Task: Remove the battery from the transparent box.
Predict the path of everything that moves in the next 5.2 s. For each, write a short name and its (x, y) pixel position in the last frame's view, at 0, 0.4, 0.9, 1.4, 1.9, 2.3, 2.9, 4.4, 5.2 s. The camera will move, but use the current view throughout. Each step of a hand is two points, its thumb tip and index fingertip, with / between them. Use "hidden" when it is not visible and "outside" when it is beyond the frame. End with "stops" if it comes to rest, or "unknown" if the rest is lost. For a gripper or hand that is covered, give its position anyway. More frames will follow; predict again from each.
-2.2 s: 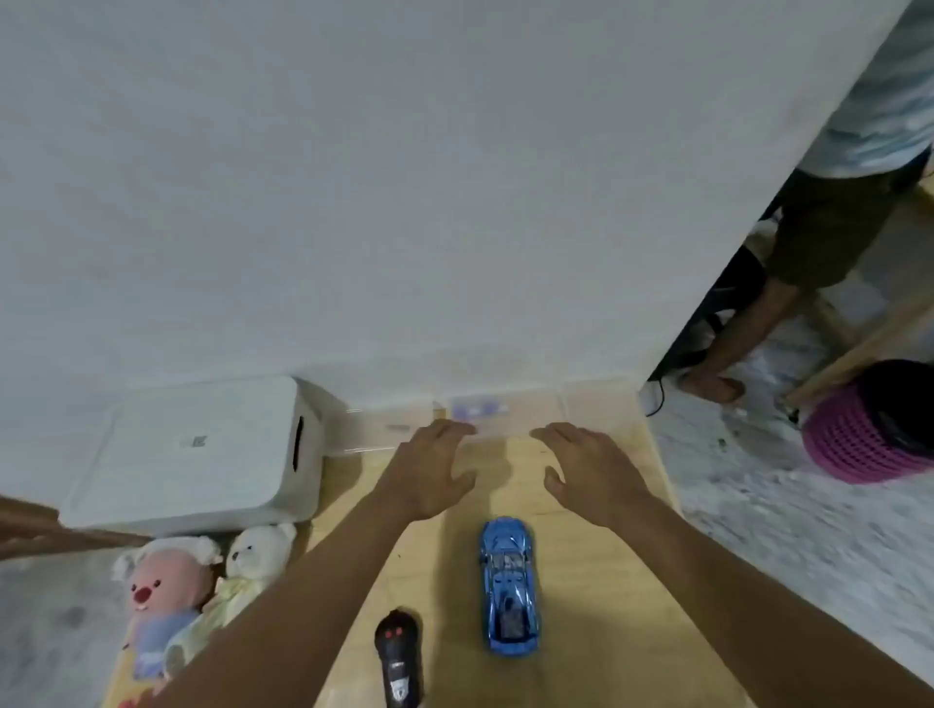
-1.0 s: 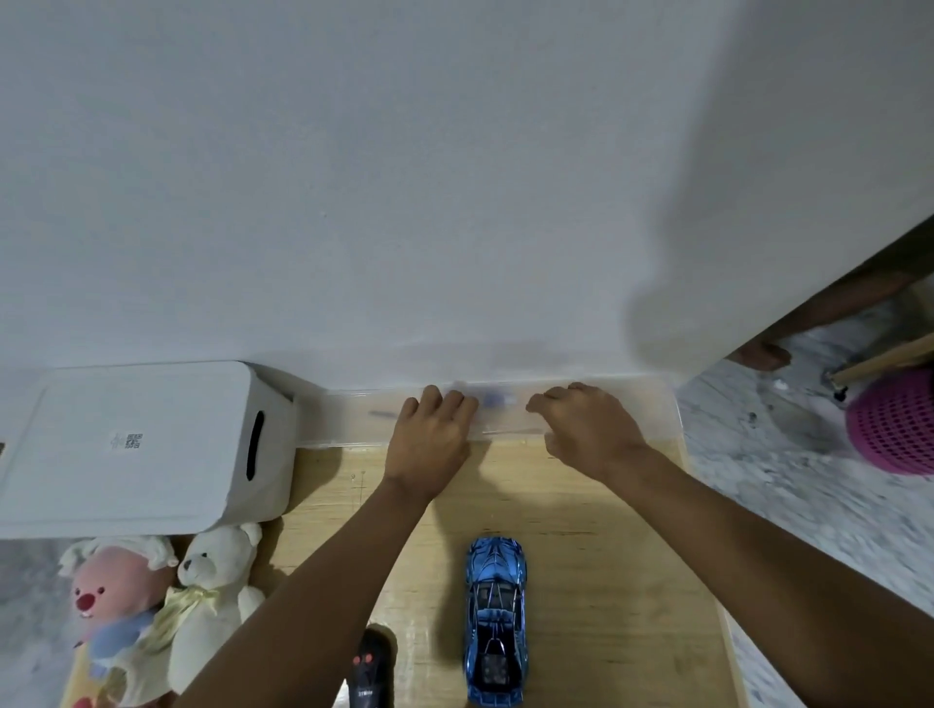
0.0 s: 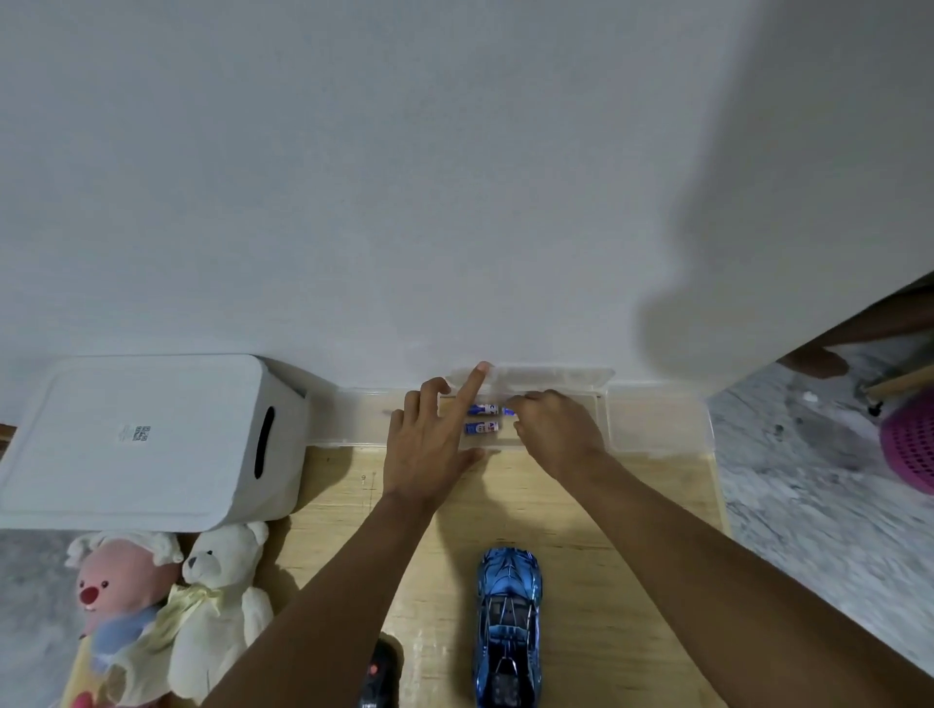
blue and white battery: (508, 412) (527, 420) hidden hidden hidden hidden hidden hidden (554, 477)
blue and white battery: (482, 428) (482, 428) (480, 428) (514, 416) hidden hidden hidden (527, 467) (529, 465)
blue and white battery: (482, 410) (482, 410) (482, 410) (482, 410) (479, 409) (481, 417) (511, 479) (508, 459) (508, 459)
left hand: (487, 459)/(469, 363) (487, 459)/(470, 361) (484, 457)/(471, 362) (490, 455)/(470, 360) (487, 456)/(470, 362) (484, 455)/(470, 364) (484, 456)/(469, 367) (485, 454)/(468, 368) (495, 460)/(470, 384)
right hand: (532, 423)/(515, 412) (524, 428)/(525, 412) (481, 424)/(480, 408) (517, 426)/(515, 406) (493, 408)/(490, 398) (499, 410)/(500, 409) (517, 477)/(519, 461) (562, 503)/(539, 482) (591, 422)/(591, 386)

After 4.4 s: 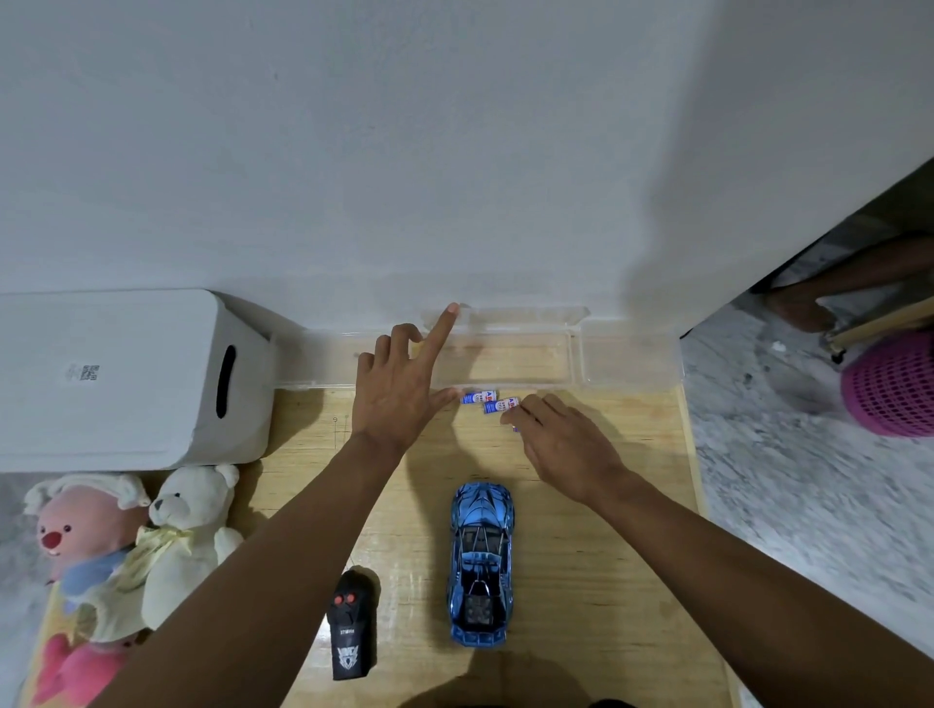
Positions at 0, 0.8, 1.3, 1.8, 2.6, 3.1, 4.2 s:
transparent lidded box: (331, 359) (331, 359) (331, 359) (331, 359) (342, 363) (333, 360) (312, 352)
left hand: (458, 393)/(438, 304) (468, 397)/(441, 320) (455, 413)/(439, 368) (449, 419)/(438, 366) (298, 396)/(321, 357) (309, 433)/(324, 391) (332, 371)/(306, 310)
right hand: (535, 439)/(512, 420) (563, 355)/(562, 318) (565, 381)/(553, 368) (565, 386)/(561, 389) (404, 393)/(386, 366) (403, 396)/(386, 368) (372, 340)/(389, 332)

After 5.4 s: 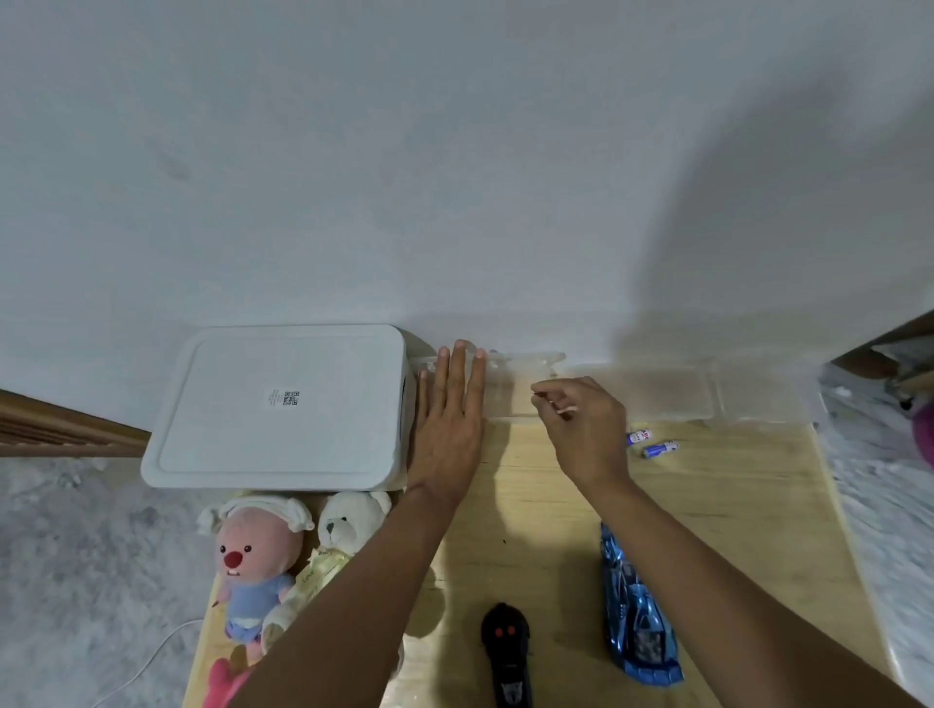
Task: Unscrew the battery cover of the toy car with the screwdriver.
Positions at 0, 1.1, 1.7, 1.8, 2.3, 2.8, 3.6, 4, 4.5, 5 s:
blue toy car: (638, 613) (639, 604) (651, 571) (652, 567) (673, 550) (688, 549) (687, 560) (687, 562) (693, 563) (696, 562)
black battery cover: hidden hidden hidden hidden (688, 560) (706, 565) (703, 574) (703, 576) (710, 578) (716, 577)
small black screwdriver: (546, 396) hidden hidden hidden hidden hidden (764, 502) (764, 507) (771, 513) (769, 515)
transparent lidded box: (499, 385) (515, 431) stops
left hand: (459, 422)/(468, 352) (633, 640)/(638, 570) (648, 575)/(649, 552) (651, 570)/(653, 546) (664, 569)/(656, 492) (718, 600)/(691, 514) (718, 614)/(682, 541) (722, 623)/(679, 542) (730, 621)/(685, 541) (735, 620)/(691, 540)
right hand: (539, 402)/(533, 391) (679, 623)/(663, 589) (695, 609)/(685, 562) (703, 601)/(688, 555) (712, 579)/(713, 537) (728, 590)/(735, 539) (780, 536)/(797, 521) (781, 531)/(808, 530) (783, 538)/(813, 539) (784, 543)/(807, 545)

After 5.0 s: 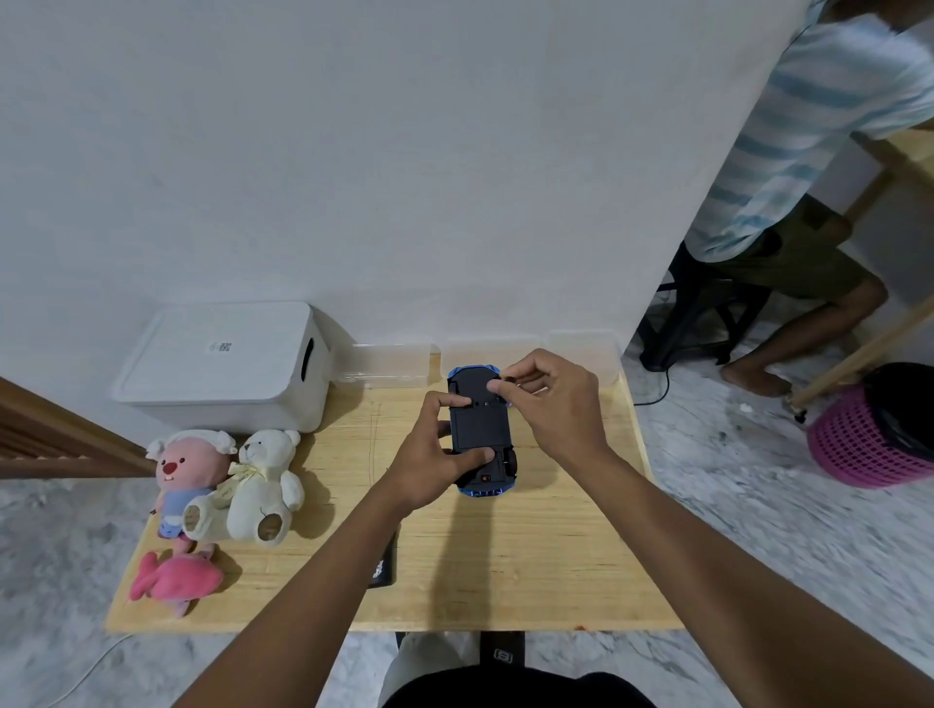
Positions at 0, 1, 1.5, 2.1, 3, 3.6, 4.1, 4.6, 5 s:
blue toy car: (480, 431) (467, 437) (469, 435) (466, 432) (463, 427) (462, 429) (464, 431) (466, 437) (456, 451)
black battery cover: (480, 428) (464, 434) (466, 432) (464, 429) (461, 424) (460, 426) (462, 428) (465, 433) (453, 447)
small black screwdriver: (504, 381) (489, 383) (485, 375) (476, 379) (476, 371) (473, 369) (476, 374) (476, 382) (500, 387)
left hand: (490, 453)/(466, 406) (476, 458)/(450, 413) (477, 455)/(451, 410) (477, 453)/(450, 409) (473, 450)/(455, 404) (472, 451)/(452, 404) (473, 452)/(454, 408) (475, 460)/(456, 415) (463, 473)/(448, 427)
right hand: (494, 383)/(506, 383) (490, 387)/(486, 376) (486, 368)/(480, 355) (474, 376)/(475, 371) (479, 365)/(473, 361) (476, 367)/(467, 354) (475, 374)/(471, 369) (472, 378)/(469, 369) (501, 379)/(501, 367)

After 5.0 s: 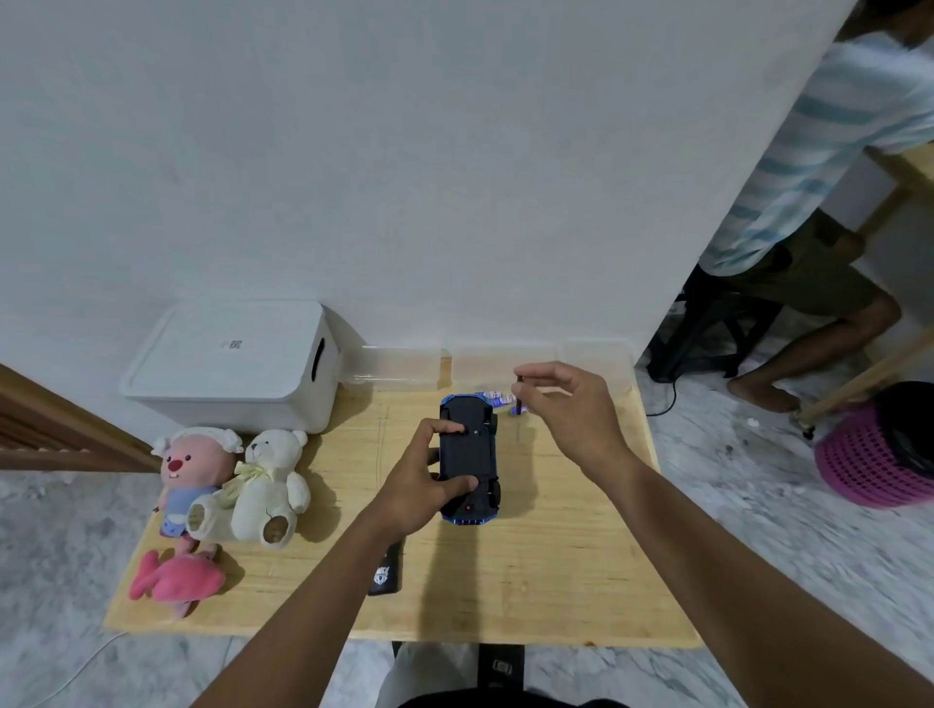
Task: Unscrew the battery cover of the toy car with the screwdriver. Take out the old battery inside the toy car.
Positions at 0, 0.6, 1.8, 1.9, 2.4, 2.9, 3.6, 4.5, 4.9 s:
blue toy car: (468, 458) (469, 483) (473, 458) (475, 457) (480, 463) (489, 454) (474, 433) (480, 421) (476, 415)
black battery cover: (467, 454) (468, 481) (470, 456) (473, 450) (569, 486) stops
small black screwdriver: (518, 394) (517, 502) stops
blue and white battery: hidden hidden hidden hidden (476, 452) (486, 446) (481, 428) hidden hidden
blue and white battery: hidden hidden hidden hidden (478, 463) (487, 457) (473, 441) (490, 430) (484, 428)
blue and white battery: hidden hidden hidden hidden (479, 475) (489, 468) (476, 453) hidden hidden
left hand: (476, 481)/(461, 433) (465, 514)/(462, 460) (472, 493)/(464, 411) (471, 491)/(465, 410) (476, 499)/(469, 422) (491, 498)/(475, 417) (495, 481)/(469, 399) (497, 470)/(473, 389) (500, 476)/(473, 389)
right hand: (518, 387)/(519, 374) (521, 467)/(517, 456) (477, 480)/(480, 431) (478, 473)/(483, 427) (570, 510)/(578, 474) (506, 448)/(521, 446) (476, 426)/(492, 422) (476, 429)/(504, 427) (472, 434)/(495, 421)

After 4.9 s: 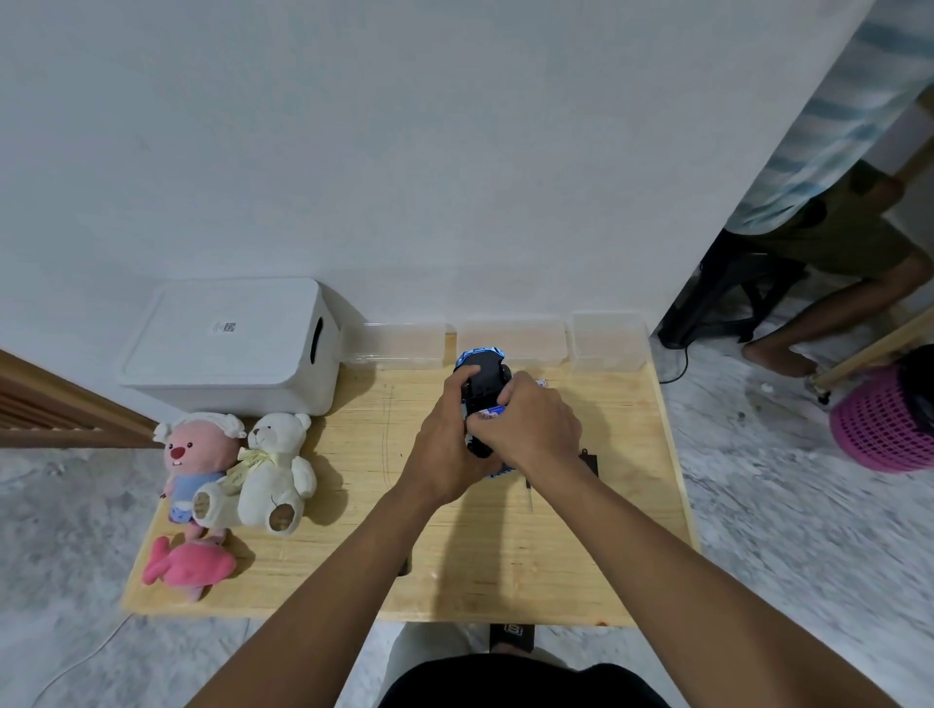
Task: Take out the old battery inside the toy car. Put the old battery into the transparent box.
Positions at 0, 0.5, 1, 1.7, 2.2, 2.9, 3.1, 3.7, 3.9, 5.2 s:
blue toy car: (483, 400) (480, 409) (486, 417) (475, 402) (480, 410) (474, 440) (472, 448) stops
blue and white battery: hidden (480, 428) (489, 429) (488, 419) (486, 428) (529, 448) (514, 458) (612, 404) (620, 397) (663, 359)
left hand: (509, 460)/(479, 371) (494, 453)/(472, 370) (495, 461)/(468, 376) (500, 461)/(464, 373) (501, 461)/(465, 377) (470, 477)/(462, 398) (462, 487)/(466, 407) (504, 388)/(499, 341) (575, 365)/(576, 322) (598, 352)/(595, 321)
right hand: (480, 419)/(504, 404) (474, 409)/(476, 406) (531, 397)/(515, 413) (480, 418)/(510, 413) (483, 411)/(504, 411) (513, 446)/(496, 414) (493, 460)/(485, 414) (587, 393)/(577, 388) (629, 376)/(653, 350) (630, 355)/(649, 307)

